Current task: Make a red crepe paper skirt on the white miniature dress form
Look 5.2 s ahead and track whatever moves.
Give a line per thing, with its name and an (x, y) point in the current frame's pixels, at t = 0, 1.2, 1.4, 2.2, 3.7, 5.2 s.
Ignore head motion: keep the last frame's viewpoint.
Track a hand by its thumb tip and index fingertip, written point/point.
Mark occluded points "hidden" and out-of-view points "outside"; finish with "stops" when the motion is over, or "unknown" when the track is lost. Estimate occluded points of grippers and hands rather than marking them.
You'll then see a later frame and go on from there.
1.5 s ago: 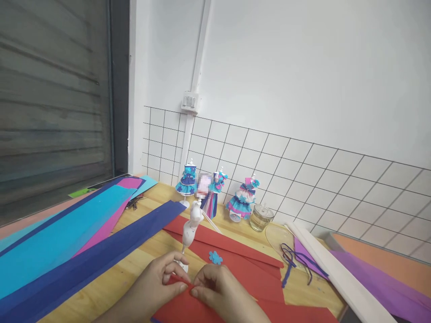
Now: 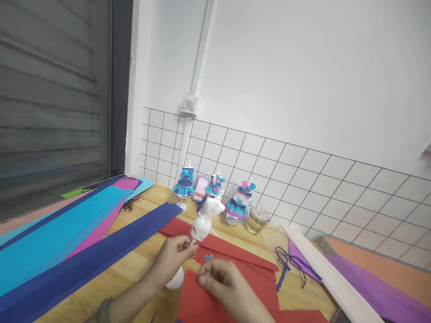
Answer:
white miniature dress form: (200, 230) (219, 217) (221, 218) (223, 222) (224, 224) (228, 230)
red crepe paper strip with blue trim: (201, 305) (231, 275) (231, 277) (231, 282) (227, 275) (232, 277)
left hand: (200, 245)/(195, 253) (229, 250)/(226, 235) (229, 255)/(227, 237) (228, 259)/(226, 241) (226, 236)/(227, 246) (220, 239)/(224, 247)
right hand: (198, 276)/(199, 283) (229, 243)/(231, 253) (227, 243)/(226, 248) (226, 247)/(224, 258) (230, 241)/(229, 247) (231, 238)/(230, 247)

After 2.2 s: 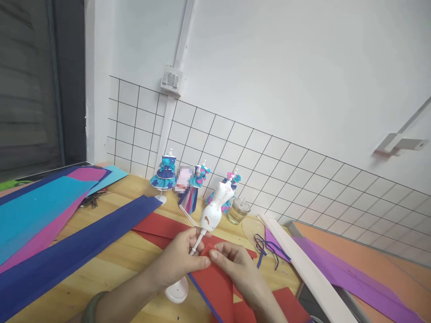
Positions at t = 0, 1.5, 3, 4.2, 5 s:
white miniature dress form: (209, 220) (211, 223) (214, 228) (216, 229) (202, 212)
red crepe paper strip with blue trim: (217, 287) (212, 280) (217, 281) (221, 282) (212, 291)
left hand: (213, 261)/(211, 240) (212, 237)/(213, 245) (205, 239)/(208, 246) (200, 237)/(208, 231) (199, 226)/(199, 235)
right hand: (212, 248)/(209, 259) (216, 242)/(214, 246) (218, 238)/(215, 246) (219, 239)/(214, 245) (206, 255)/(203, 272)

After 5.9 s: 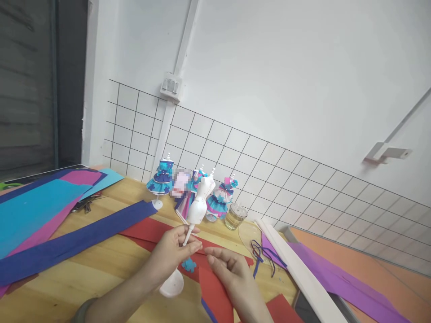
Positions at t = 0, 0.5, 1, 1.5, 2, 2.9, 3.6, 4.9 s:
white miniature dress form: (196, 214) (198, 216) (202, 221) (199, 218) (201, 219) (203, 219) (206, 222) (206, 222)
red crepe paper strip with blue trim: (217, 295) (199, 297) (198, 290) (202, 293) (195, 292) (194, 302) (194, 305) (212, 295)
left hand: (201, 241)/(199, 232) (203, 239)/(202, 236) (203, 242)/(204, 241) (203, 233)/(200, 246) (204, 259)/(201, 241) (205, 262)/(204, 242) (207, 266)/(206, 245) (204, 232)/(203, 248)
right hand: (207, 254)/(201, 252) (202, 259)/(200, 250) (211, 253)/(206, 259) (211, 249)/(203, 261) (224, 240)/(215, 250) (277, 266)/(271, 250) (269, 250)/(268, 236) (213, 256)/(213, 265)

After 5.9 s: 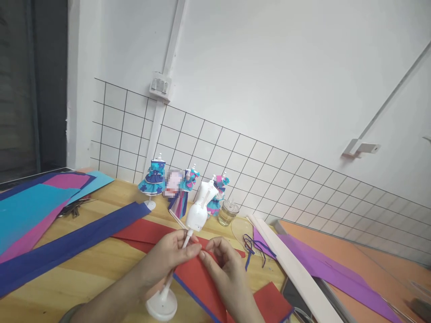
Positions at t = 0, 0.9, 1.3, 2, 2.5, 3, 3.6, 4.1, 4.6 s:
white miniature dress form: (196, 219) (202, 225) (206, 228) (207, 228) (208, 230) (208, 230) (209, 230) (210, 232) (201, 238)
red crepe paper strip with blue trim: (204, 287) (205, 285) (210, 286) (212, 286) (212, 287) (213, 287) (214, 288) (216, 291) (204, 290)
left hand: (201, 243)/(198, 244) (204, 243)/(208, 248) (210, 268)/(213, 251) (212, 269)/(211, 257) (211, 271)/(210, 258) (211, 274)/(212, 259) (211, 275)/(210, 260) (212, 278)/(213, 259) (197, 247)/(200, 222)
right hand: (202, 250)/(206, 253) (203, 249)/(200, 253) (206, 246)/(208, 252) (208, 243)/(210, 252) (209, 243)/(211, 254) (209, 242)/(212, 255) (210, 241)/(215, 254) (210, 242)/(207, 239) (201, 246)/(201, 242)

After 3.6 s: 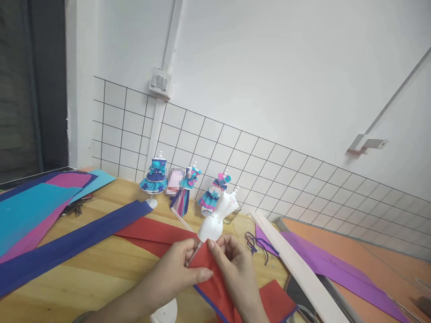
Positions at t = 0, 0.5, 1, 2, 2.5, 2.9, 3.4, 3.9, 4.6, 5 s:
white miniature dress form: (211, 229) (212, 231) (203, 236) (194, 231) (196, 231) (198, 233) (199, 234) (200, 236) (194, 234) (189, 231)
red crepe paper strip with blue trim: (216, 287) (218, 290) (206, 289) (196, 283) (196, 283) (198, 286) (201, 285) (201, 286) (200, 281) (183, 260)
left hand: (214, 273)/(212, 258) (215, 277)/(215, 258) (199, 245)/(202, 220) (188, 242)/(198, 214) (193, 241)/(198, 213) (195, 243)/(200, 217) (197, 245)/(202, 219) (199, 246)/(204, 221) (196, 243)/(197, 218) (193, 238)/(189, 216)
right hand: (212, 239)/(217, 253) (212, 240)/(209, 238) (203, 244)/(203, 241) (197, 252)/(198, 260) (196, 256)/(189, 251) (198, 255)/(191, 254) (199, 251)/(198, 261) (201, 250)/(202, 264) (202, 252)/(204, 256) (185, 269)/(181, 264)

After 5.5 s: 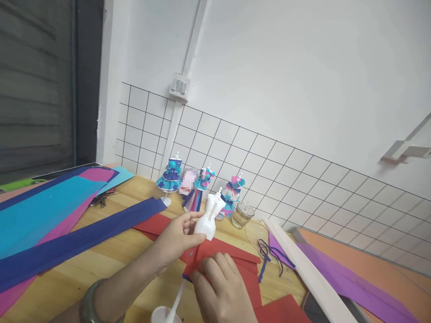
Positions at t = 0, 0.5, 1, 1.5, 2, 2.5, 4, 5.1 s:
white miniature dress form: (205, 229) (209, 234) (211, 237) (210, 233) (213, 235) (214, 236) (202, 228) (210, 235)
red crepe paper strip with blue trim: (202, 256) (206, 282) (210, 287) (212, 284) (215, 283) (216, 283) (204, 255) (213, 289)
left hand: (208, 235)/(206, 215) (210, 239)/(214, 217) (210, 250)/(217, 221) (210, 245)/(213, 217) (214, 249)/(216, 218) (216, 250)/(215, 221) (207, 232)/(202, 213) (212, 245)/(214, 219)
right hand: (198, 273)/(193, 281) (218, 247)/(213, 262) (212, 251)/(216, 267) (214, 254)/(209, 264) (215, 251)/(213, 259) (218, 250)/(217, 262) (204, 273)/(193, 269) (213, 253)/(211, 262)

